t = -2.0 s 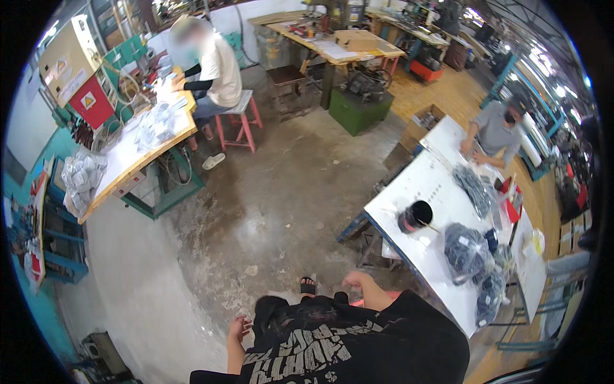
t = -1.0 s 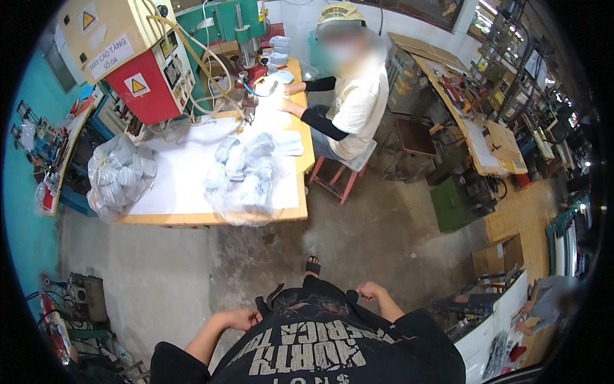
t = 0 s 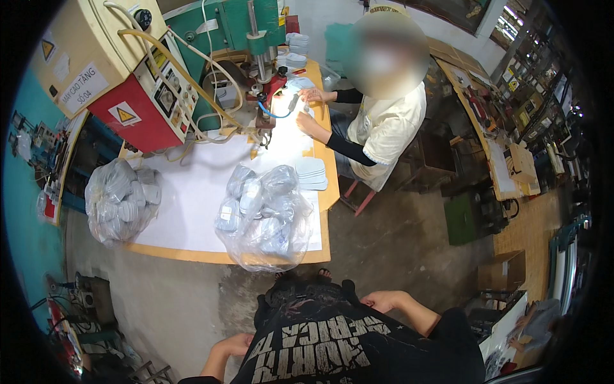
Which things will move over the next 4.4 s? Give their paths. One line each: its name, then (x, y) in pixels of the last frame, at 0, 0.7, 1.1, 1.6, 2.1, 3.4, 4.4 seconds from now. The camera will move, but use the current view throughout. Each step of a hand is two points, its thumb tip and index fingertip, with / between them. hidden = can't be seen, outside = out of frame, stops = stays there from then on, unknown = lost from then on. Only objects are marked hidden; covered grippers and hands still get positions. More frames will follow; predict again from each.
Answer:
left hand: (261, 351)/(262, 346) (250, 341)/(253, 337) (242, 339)/(246, 340) (232, 326)/(227, 329) (226, 271)/(230, 273) (318, 288)/(319, 282) (279, 251)/(288, 247)
right hand: (363, 315)/(362, 311) (361, 321)/(363, 318) (350, 322)/(354, 318) (321, 290)/(320, 293) (274, 279)/(272, 280) (324, 264)/(322, 266) (332, 237)/(331, 221)

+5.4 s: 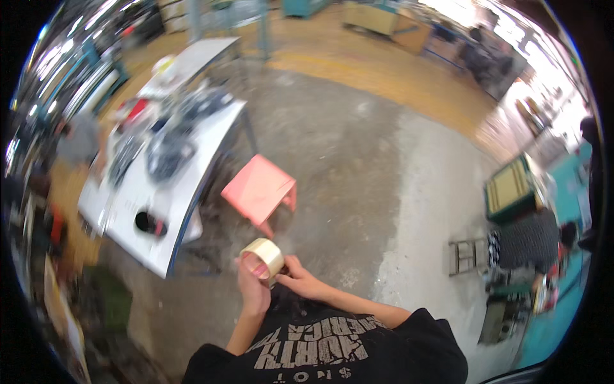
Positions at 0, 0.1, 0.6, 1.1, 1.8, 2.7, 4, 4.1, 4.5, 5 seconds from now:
roll of clear packing tape: (261, 259) (277, 201) (348, 89) (337, 70) (344, 50) outside hidden hidden outside (181, 4)
left hand: (236, 263)/(255, 253) (252, 199)/(268, 192) (332, 80)/(337, 83) (323, 28)/(324, 27) outside outside outside outside (198, 0)/outside (180, 4)/(178, 4)
right hand: (276, 278)/(273, 267) (295, 219)/(290, 222) (356, 99)/(354, 101) (345, 71)/(346, 74) (345, 48)/(347, 51) outside outside outside outside (179, 3)/(179, 4)

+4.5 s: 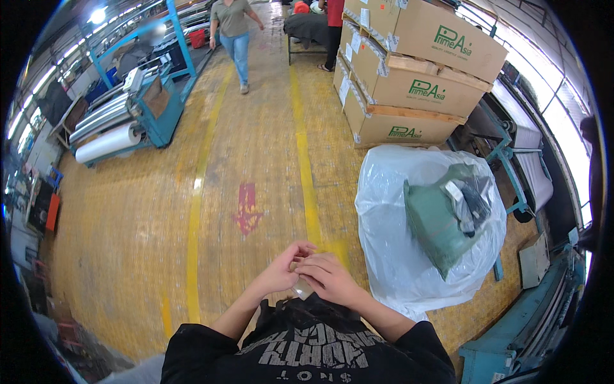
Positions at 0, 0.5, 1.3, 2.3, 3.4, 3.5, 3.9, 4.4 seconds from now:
roll of clear packing tape: (303, 286) (289, 114) (284, 38) hidden (266, 5) (266, 4) (263, 5) (267, 1)
left hand: (300, 270)/(310, 247) (287, 111)/(287, 96) (283, 37)/(284, 33) (267, 20)/(269, 18) (266, 5)/(267, 6) (265, 4)/(265, 5) (262, 3)/(262, 4) (268, 1)/outside
right hand: (304, 278)/(299, 269) (278, 108)/(280, 105) (277, 35)/(279, 36) (265, 18)/(266, 17) (265, 4)/(265, 5) (264, 3)/(265, 4) (263, 4)/(262, 6) (267, 1)/(267, 2)

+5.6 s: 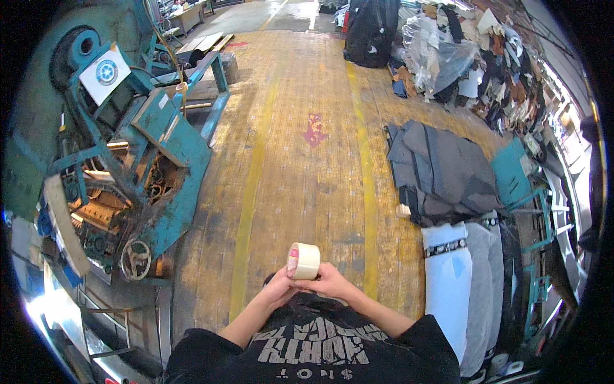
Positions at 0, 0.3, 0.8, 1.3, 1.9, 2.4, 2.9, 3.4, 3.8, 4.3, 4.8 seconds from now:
roll of clear packing tape: (303, 261) (283, 157) (302, 59) (295, 27) (301, 14) (297, 5) outside outside outside outside outside
left hand: (304, 279)/(308, 264) (286, 171)/(289, 163) (299, 66)/(304, 66) (296, 30)/(298, 33) (299, 18)/(301, 19) (295, 7)/(297, 7) outside outside outside outside outside
right hand: (297, 285)/(292, 275) (278, 166)/(277, 163) (294, 58)/(297, 59) (292, 25)/(291, 29) (297, 11)/(297, 13) (295, 3)/(295, 4) outside outside outside outside outside

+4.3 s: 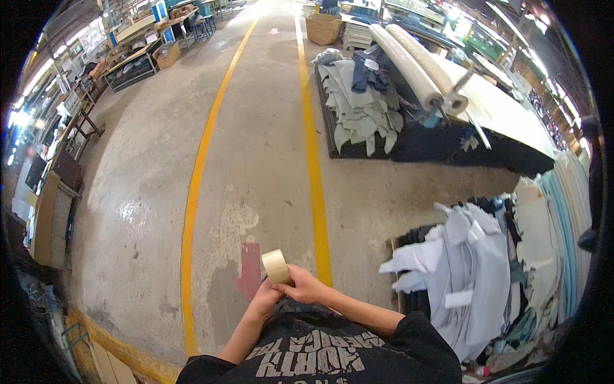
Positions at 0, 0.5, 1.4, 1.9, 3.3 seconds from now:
roll of clear packing tape: (275, 267) (288, 105) (287, 30) (290, 13) outside
left hand: (289, 285)/(292, 276) (292, 115)/(286, 121) (287, 28)/(286, 31) (289, 14)/(288, 15) outside
right hand: (277, 283)/(275, 271) (283, 104)/(284, 107) (288, 26)/(287, 29) (289, 9)/(290, 11) outside

